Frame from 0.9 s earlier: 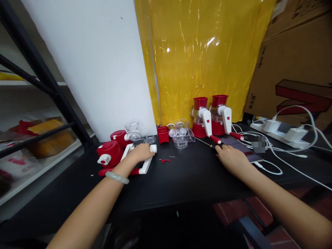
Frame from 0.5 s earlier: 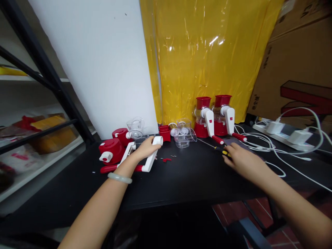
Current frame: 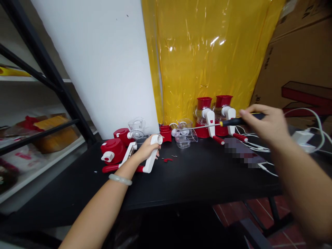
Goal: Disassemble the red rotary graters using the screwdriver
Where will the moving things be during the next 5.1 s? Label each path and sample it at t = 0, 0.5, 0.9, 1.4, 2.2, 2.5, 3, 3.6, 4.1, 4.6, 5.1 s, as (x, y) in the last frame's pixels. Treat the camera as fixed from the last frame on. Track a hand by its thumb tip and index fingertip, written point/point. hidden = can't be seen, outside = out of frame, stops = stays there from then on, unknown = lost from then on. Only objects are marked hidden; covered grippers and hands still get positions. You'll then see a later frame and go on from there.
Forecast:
black and yellow screwdriver: (220, 124) (196, 131) (192, 135) (189, 133) (190, 134) (189, 134) (189, 136) (189, 136) (188, 132) (188, 136) (187, 137)
left hand: (160, 147)/(160, 139) (154, 143)/(154, 136) (158, 145)/(158, 137) (158, 145)/(157, 138) (160, 148)/(160, 140) (160, 148)/(159, 140) (160, 148)/(159, 140) (163, 148)/(161, 134) (161, 129)/(162, 134) (163, 135)/(163, 139) (163, 134)/(163, 138)
right hand: (238, 112)/(241, 119) (210, 125)/(211, 129) (208, 126)/(210, 130) (204, 127)/(206, 125) (204, 126)/(206, 126) (202, 132)/(203, 128) (202, 127)/(204, 132) (203, 131)/(205, 131) (204, 121)/(204, 127) (203, 128)/(204, 131) (201, 128)/(204, 135)

